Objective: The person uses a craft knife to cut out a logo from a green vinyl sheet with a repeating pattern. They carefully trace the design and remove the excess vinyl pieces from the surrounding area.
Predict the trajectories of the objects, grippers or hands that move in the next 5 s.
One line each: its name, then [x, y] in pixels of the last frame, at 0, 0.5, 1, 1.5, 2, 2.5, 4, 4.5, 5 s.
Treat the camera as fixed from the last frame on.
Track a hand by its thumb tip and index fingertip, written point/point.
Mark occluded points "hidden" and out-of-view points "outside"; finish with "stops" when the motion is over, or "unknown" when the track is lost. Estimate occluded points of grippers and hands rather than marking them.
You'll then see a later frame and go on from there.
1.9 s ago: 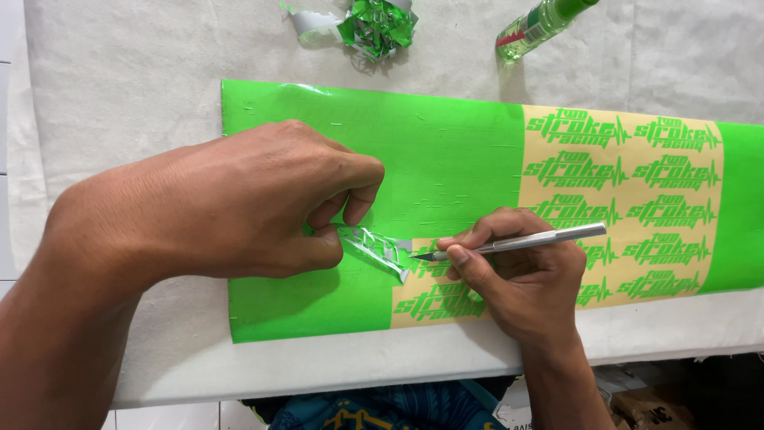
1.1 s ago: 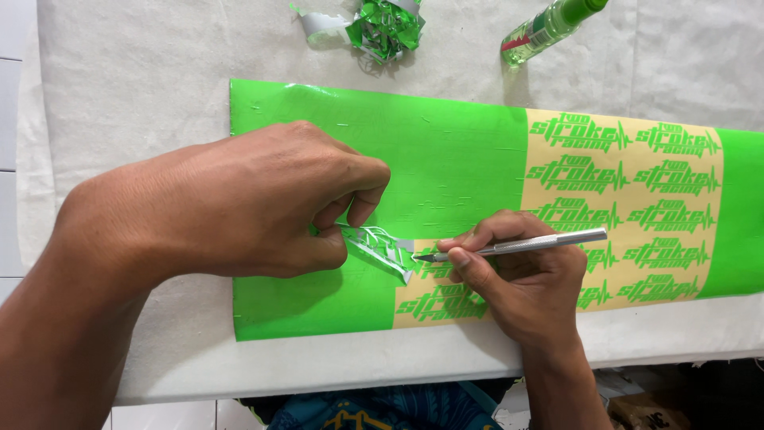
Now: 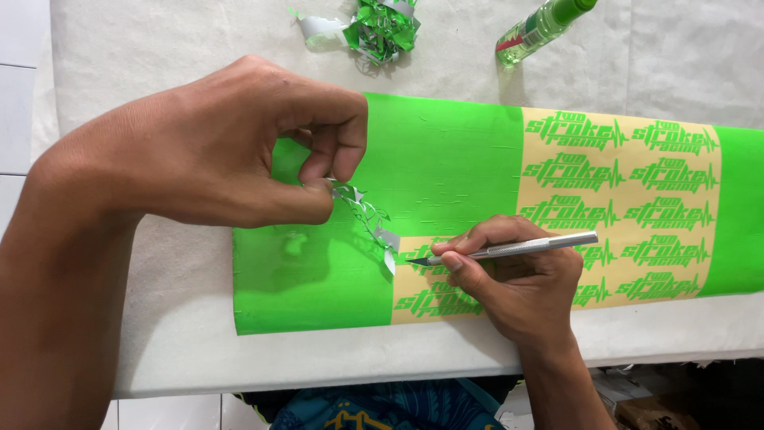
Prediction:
silver craft knife: [504, 250] [502, 251] [501, 250] [516, 247] [524, 233] [529, 280] [540, 280] [545, 286] [544, 285]
strip of excess green vinyl: [365, 217] [369, 220] [370, 219] [386, 191] outside hidden hidden hidden hidden
left hand: [304, 192]/[322, 186] [316, 197]/[330, 187] [317, 203]/[335, 189] [347, 171]/[353, 156] outside outside outside outside outside
right hand: [443, 254]/[463, 253] [440, 252]/[458, 252] [439, 252]/[457, 255] [462, 256]/[479, 250] [467, 236]/[482, 235] [473, 271]/[482, 276] [483, 273]/[494, 280] [488, 282]/[499, 288] [490, 282]/[500, 288]

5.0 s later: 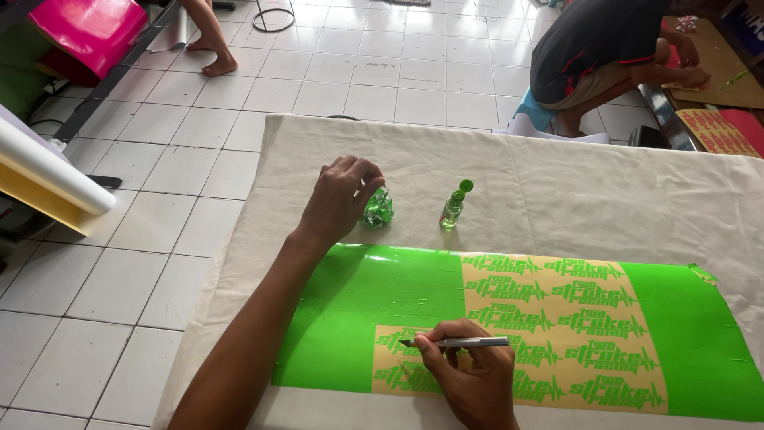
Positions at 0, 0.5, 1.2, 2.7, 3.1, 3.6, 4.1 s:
silver craft knife: [455, 342] [456, 344] [454, 347] [477, 344] [472, 344] stops
crumpled ball of green vinyl scraps: [377, 208] [377, 208] [378, 212] [352, 188] [339, 179] [347, 177] [354, 175]
left hand: [382, 181]/[377, 182] [380, 191]/[382, 195] [376, 206]/[375, 196] [369, 178]/[371, 187] [361, 169]/[360, 177] [346, 146]/[326, 190] [372, 187]/[362, 156]
right hand: [418, 338]/[427, 344] [419, 338]/[428, 344] [417, 341]/[425, 347] [437, 334]/[448, 341] [433, 334]/[444, 344] stops

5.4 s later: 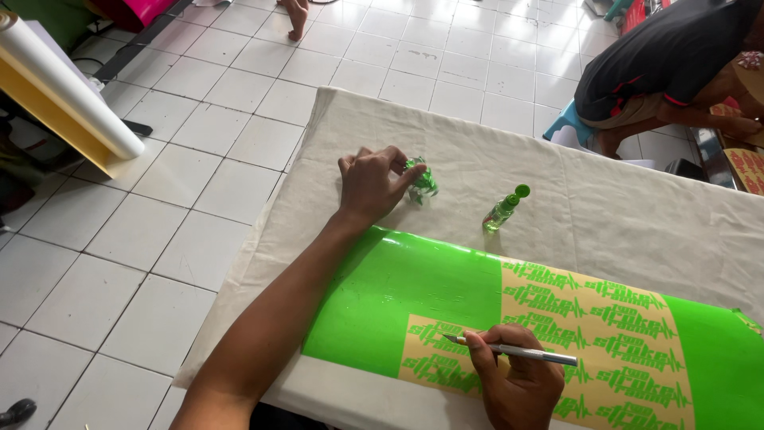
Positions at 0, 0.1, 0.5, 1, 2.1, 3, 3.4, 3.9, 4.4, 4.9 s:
silver craft knife: [511, 350] [512, 350] [608, 378] [601, 341] [569, 350] stops
crumpled ball of green vinyl scraps: [419, 182] [437, 189] stops
left hand: [425, 166]/[406, 172] [414, 154]/[400, 168] [386, 114]/[390, 120] [297, 386]/[301, 297] outside/[464, 340] [480, 427]/[465, 356] [479, 419]/[467, 356] [468, 379]/[466, 350] [458, 368]/[465, 347] [460, 367]/[471, 347]
right hand: [470, 333]/[481, 343] [472, 333]/[482, 344] [557, 360]/[571, 350] [600, 362]/[610, 343] [491, 363]/[498, 322] [480, 381]/[475, 353] [482, 384]/[476, 359] [484, 368]/[479, 346] [494, 367]/[479, 352] [482, 375]/[479, 351]

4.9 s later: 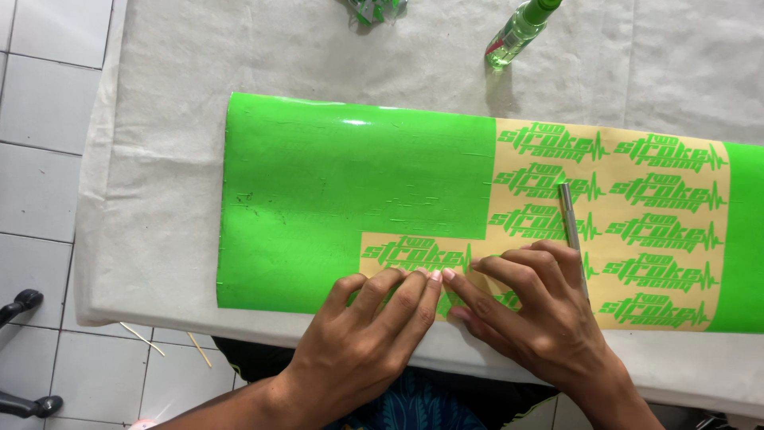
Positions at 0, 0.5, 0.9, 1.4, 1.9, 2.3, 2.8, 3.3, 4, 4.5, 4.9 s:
left hand: [421, 312]/[437, 277] [418, 316]/[437, 289] [420, 311]/[435, 278] [427, 305]/[441, 273] [428, 320]/[423, 272] [420, 318]/[420, 272] [413, 320]/[408, 270] [401, 320]/[395, 265] [403, 317]/[387, 274] [400, 323]/[382, 271] [405, 328]/[386, 269]
right hand: [455, 303]/[450, 278] [469, 298]/[466, 273] [467, 297]/[468, 283] [477, 287]/[476, 280] [477, 286]/[481, 285] [472, 294]/[472, 287] [435, 298]/[435, 272] [431, 298]/[420, 275] [420, 292]/[404, 271] [432, 287]/[419, 274] [419, 291]/[399, 271]

